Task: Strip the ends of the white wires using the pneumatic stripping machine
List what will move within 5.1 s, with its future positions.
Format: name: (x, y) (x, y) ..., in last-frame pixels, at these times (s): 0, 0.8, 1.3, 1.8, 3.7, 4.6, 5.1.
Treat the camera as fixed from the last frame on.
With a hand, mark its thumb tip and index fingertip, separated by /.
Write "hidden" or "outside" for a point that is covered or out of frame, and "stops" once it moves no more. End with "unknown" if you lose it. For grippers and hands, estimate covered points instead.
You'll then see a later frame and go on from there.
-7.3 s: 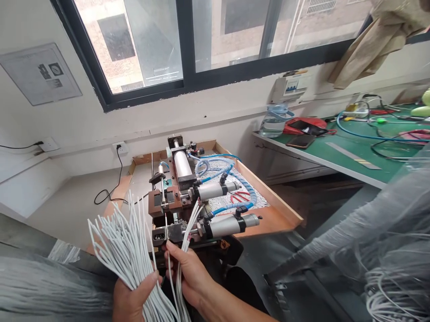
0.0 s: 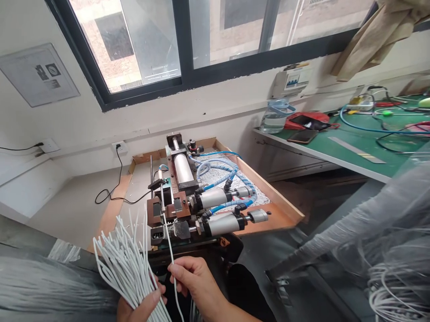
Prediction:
large bundle of white wires: hidden (131, 269) (126, 257) (127, 254) (138, 248) (129, 253) (124, 252)
small bunch of white wires: (172, 258) (172, 261) (187, 247) (180, 251) (184, 254) (188, 261) (191, 256)
right hand: (170, 264)/(171, 283) (159, 288)/(158, 280) (171, 246)/(172, 259) (158, 263)/(159, 269) (163, 262)/(166, 274) (168, 269)/(170, 278) (169, 264)/(173, 279)

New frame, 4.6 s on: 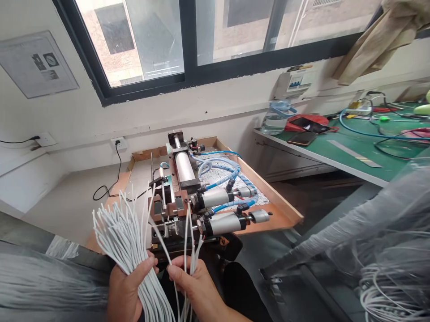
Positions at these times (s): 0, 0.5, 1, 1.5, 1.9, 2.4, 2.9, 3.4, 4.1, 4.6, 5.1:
large bundle of white wires: (130, 250) (124, 250) (140, 259) (136, 270) (139, 274) (137, 272) (141, 273) (131, 259) (125, 251) (133, 250) (128, 248)
small bunch of white wires: (189, 259) (193, 254) (182, 252) (193, 269) (182, 262) (194, 270) (183, 268) (187, 246) (184, 242) (187, 257) (192, 252)
left hand: (152, 258)/(147, 253) (144, 254)/(141, 248) (163, 269)/(159, 257) (155, 281)/(152, 276) (160, 290)/(154, 277) (155, 284)/(152, 281) (160, 286)/(154, 273) (151, 265)/(148, 259) (147, 257)/(143, 251) (156, 258)/(153, 249) (151, 256)/(147, 251)
right hand: (169, 267)/(171, 275) (170, 262)/(174, 277) (162, 258)/(164, 264) (172, 278)/(176, 288) (164, 270)/(165, 276) (173, 275)/(175, 289) (163, 285)/(165, 289) (170, 245)/(171, 252) (166, 239)/(166, 250) (163, 266)/(164, 275) (171, 257)/(174, 273)

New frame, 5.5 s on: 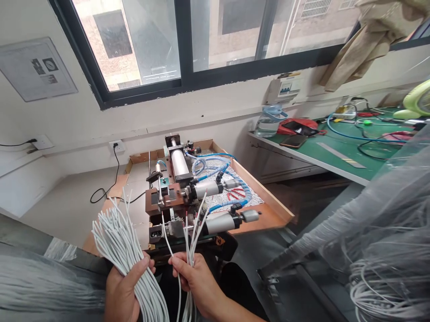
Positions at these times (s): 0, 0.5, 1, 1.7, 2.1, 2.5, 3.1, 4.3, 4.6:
large bundle of white wires: (125, 252) (124, 252) (124, 251) (128, 262) (134, 265) (129, 263) (120, 255) (134, 316) outside
small bunch of white wires: (190, 253) (193, 254) (188, 252) (184, 277) (179, 289) (196, 271) (185, 247) (194, 278) (195, 284)
left hand: (146, 257)/(143, 254) (147, 258)/(143, 254) (147, 258)/(144, 255) (151, 267)/(147, 259) (156, 274)/(153, 263) (152, 268)/(146, 257) (143, 256)/(137, 253) outside/(161, 317) outside
right hand: (172, 258)/(173, 272) (177, 254)/(173, 262) (175, 253)/(172, 262) (168, 306)/outside outside (170, 298)/(171, 303) (168, 246)/(169, 253) (171, 304)/outside outside

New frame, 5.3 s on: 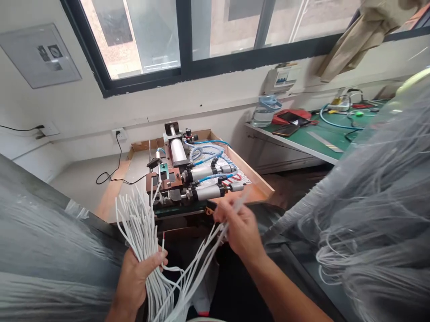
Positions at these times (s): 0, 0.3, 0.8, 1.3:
large bundle of white wires: (144, 241) (138, 237) (127, 236) (136, 232)
small bunch of white wires: (219, 233) (186, 290) (186, 290) hidden
left hand: (164, 254)/(160, 245) (159, 245)/(155, 239) (144, 232)/(139, 228) (152, 240)/(150, 239)
right hand: (226, 197)/(226, 205) (201, 243)/(202, 219) (177, 253)/(178, 238) (155, 263)/(143, 256)

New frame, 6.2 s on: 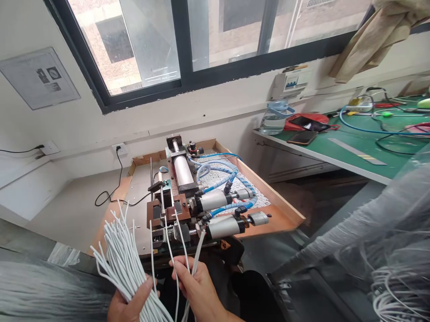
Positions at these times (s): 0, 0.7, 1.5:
large bundle of white wires: (128, 273) (134, 268) (140, 265)
small bunch of white wires: (191, 267) (186, 260) (186, 258)
left hand: (149, 276)/(145, 276) (154, 274)/(152, 270) (158, 274)/(154, 271)
right hand: (175, 259)/(170, 264) (168, 256)/(166, 267) (165, 261)/(166, 268)

